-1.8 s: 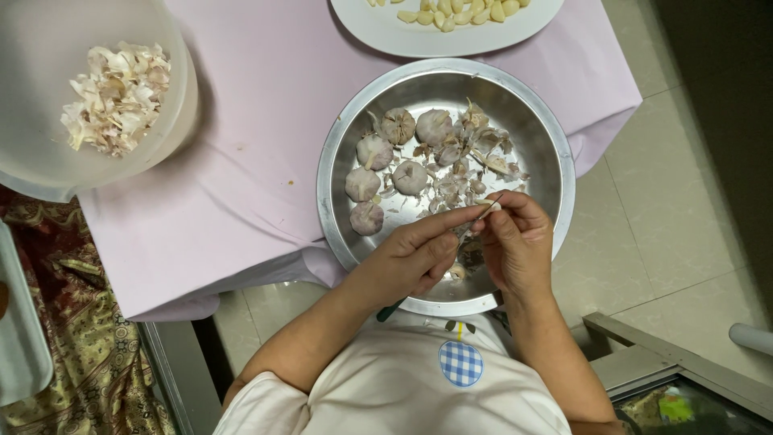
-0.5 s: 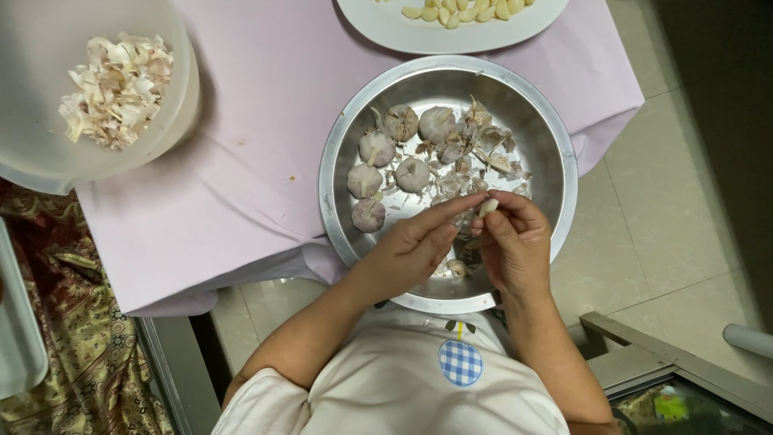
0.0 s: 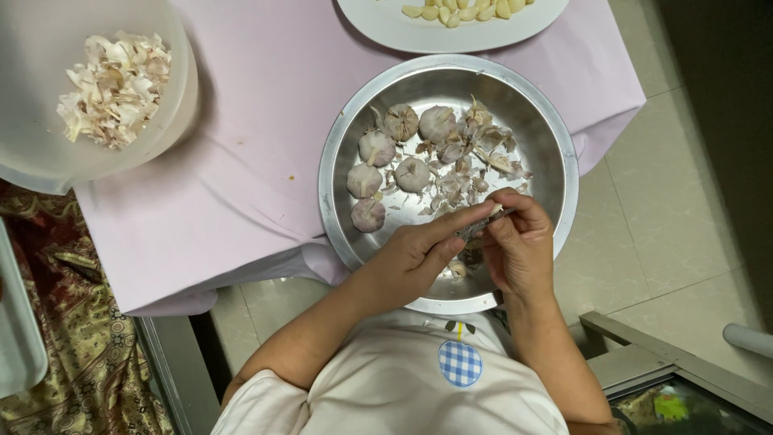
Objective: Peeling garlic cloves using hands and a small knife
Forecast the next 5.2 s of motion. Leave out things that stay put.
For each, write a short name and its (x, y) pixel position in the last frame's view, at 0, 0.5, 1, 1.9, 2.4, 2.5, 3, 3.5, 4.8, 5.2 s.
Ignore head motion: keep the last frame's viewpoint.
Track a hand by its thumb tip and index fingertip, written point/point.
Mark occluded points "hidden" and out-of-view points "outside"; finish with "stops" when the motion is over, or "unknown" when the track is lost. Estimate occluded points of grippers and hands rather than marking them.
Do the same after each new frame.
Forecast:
left hand: (460, 234)/(490, 199) (452, 233)/(484, 205) (459, 231)/(493, 197) (446, 226)/(475, 198) (459, 231)/(485, 192) (461, 231)/(489, 194) (464, 229)/(491, 191) (461, 231)/(493, 194) stops

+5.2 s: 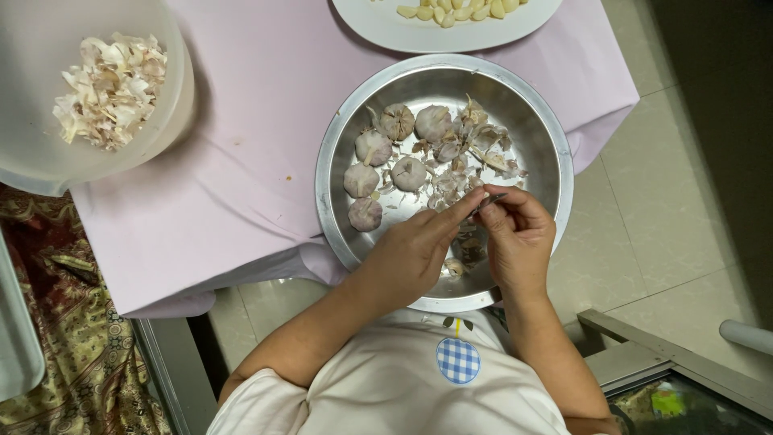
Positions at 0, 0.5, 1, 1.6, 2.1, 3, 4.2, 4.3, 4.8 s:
small knife with dark green handle: (449, 232) (434, 240) (448, 227) (445, 220) (422, 214) (408, 224) (402, 229) (410, 233) (440, 233)
small garlic clove: (486, 197) (481, 200) (485, 195) (476, 205) (495, 170) hidden hidden hidden hidden
plump garlic clove: hidden hidden hidden hidden (422, 255) (422, 255) (461, 211) (464, 206) (467, 205)
left hand: (453, 228)/(482, 191) (442, 219)/(472, 190) (453, 223)/(481, 188) (455, 217)/(477, 189) (430, 211)/(450, 184) (409, 211)/(431, 199) (412, 209)/(426, 188) (429, 224)/(443, 197) (447, 236)/(463, 201)
right hand: (484, 203)/(490, 188) (491, 203)/(490, 188) (484, 201)/(489, 187) (479, 205)/(482, 195) (499, 174)/(504, 159) (452, 210)/(445, 196) (461, 220)/(457, 197) (463, 216)/(463, 194) (461, 216)/(470, 191)

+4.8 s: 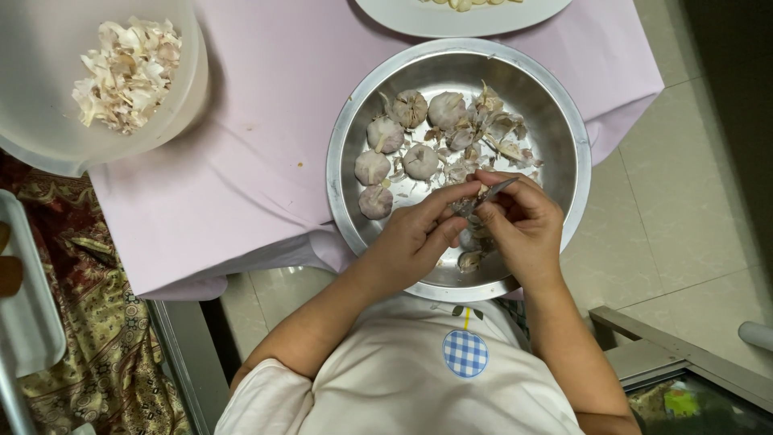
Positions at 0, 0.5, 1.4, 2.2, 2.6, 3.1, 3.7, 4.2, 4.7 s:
small knife with dark green handle: (452, 217) (453, 213) (449, 197) (466, 201) (464, 199) (469, 204) (469, 199) (444, 219) (438, 196)
plump garlic clove: (479, 190) (484, 190) (498, 174) (501, 163) (493, 171) (499, 179) (500, 174) (499, 179) (512, 180)
left hand: (459, 220)/(476, 186) (463, 216)/(479, 180) (448, 184)/(464, 162) (475, 202)/(484, 166) (473, 200)/(487, 163) (474, 206)/(494, 165) (472, 200)/(501, 160) (460, 197)/(487, 170) (450, 179)/(474, 144)
right hand: (473, 201)/(483, 176) (469, 198)/(479, 175) (492, 184)/(502, 163) (508, 176)/(512, 151) (492, 184)/(501, 159) (504, 190)/(509, 167) (499, 184)/(505, 166) (507, 185)/(507, 165) (517, 186)/(517, 167)

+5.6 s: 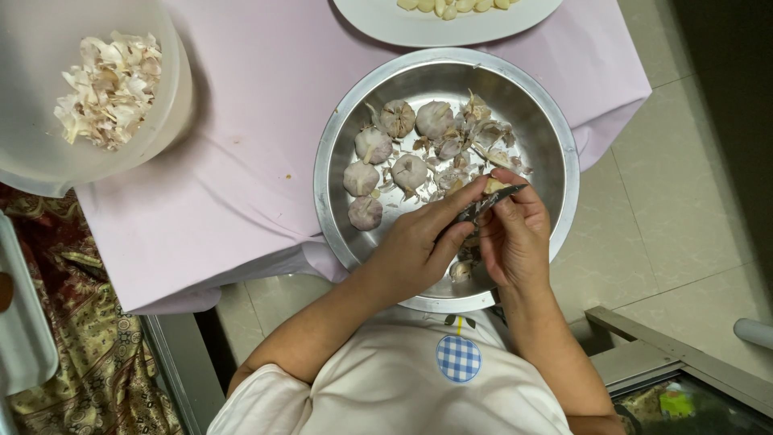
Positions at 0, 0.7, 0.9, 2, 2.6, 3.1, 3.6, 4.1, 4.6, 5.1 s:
small knife with dark green handle: (459, 220) (456, 216) (456, 216) (451, 218) (453, 213) (458, 226) (438, 207) (457, 227) (462, 229) (447, 212)
left hand: (470, 223)/(486, 177) (470, 217)/(487, 182) (468, 217)/(484, 183) (457, 216)/(472, 188) (466, 213)/(482, 179) (462, 234)/(477, 202) (447, 207)/(460, 176) (473, 231)/(486, 183) (471, 229)/(492, 189) (452, 214)/(475, 181)

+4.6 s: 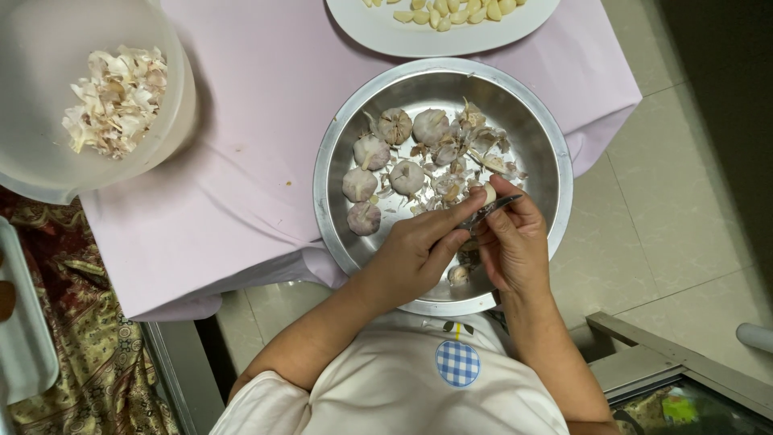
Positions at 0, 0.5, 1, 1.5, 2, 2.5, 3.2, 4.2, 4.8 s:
small knife with dark green handle: (457, 230) (442, 214) (427, 206) (450, 224) stops
left hand: (465, 230)/(485, 191) (447, 215)/(469, 183) (436, 210)/(449, 171) (458, 226)/(480, 187) (455, 222)/(480, 190) (459, 230)/(479, 189) (461, 226)/(481, 181) (463, 226)/(479, 183) (460, 228)/(476, 187)
right hand: (489, 207)/(495, 180) (492, 206)/(489, 184) (498, 205)/(494, 186) (494, 211)/(494, 186) (503, 205)/(502, 184) (500, 201)/(497, 185) (504, 198)/(500, 181) (491, 204)/(492, 187) (490, 204)/(493, 185)

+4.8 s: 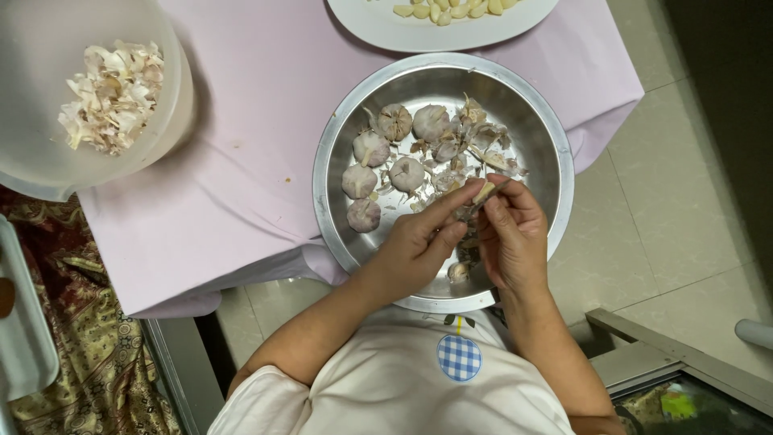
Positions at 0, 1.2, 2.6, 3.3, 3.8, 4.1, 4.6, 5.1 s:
small knife with dark green handle: (452, 224) (455, 224) (427, 219) (421, 209) (400, 217) (396, 217) (406, 205) (414, 211)
plump garlic clove: (484, 192) (488, 196) (498, 189) (497, 185) (454, 37) hidden hidden hidden
left hand: (461, 226)/(477, 184) (462, 226)/(485, 188) (448, 216)/(462, 176) (420, 201)/(440, 170) (407, 192)/(422, 167) (404, 192)/(418, 165) (418, 205)/(402, 149) (418, 223)/(407, 178)
right hand: (490, 201)/(493, 182) (482, 202)/(491, 184) (503, 197)/(506, 174) (506, 193)/(503, 164) (458, 45)/(451, 19) (434, 9)/outside (443, 190)/(438, 166) (444, 199)/(445, 175)

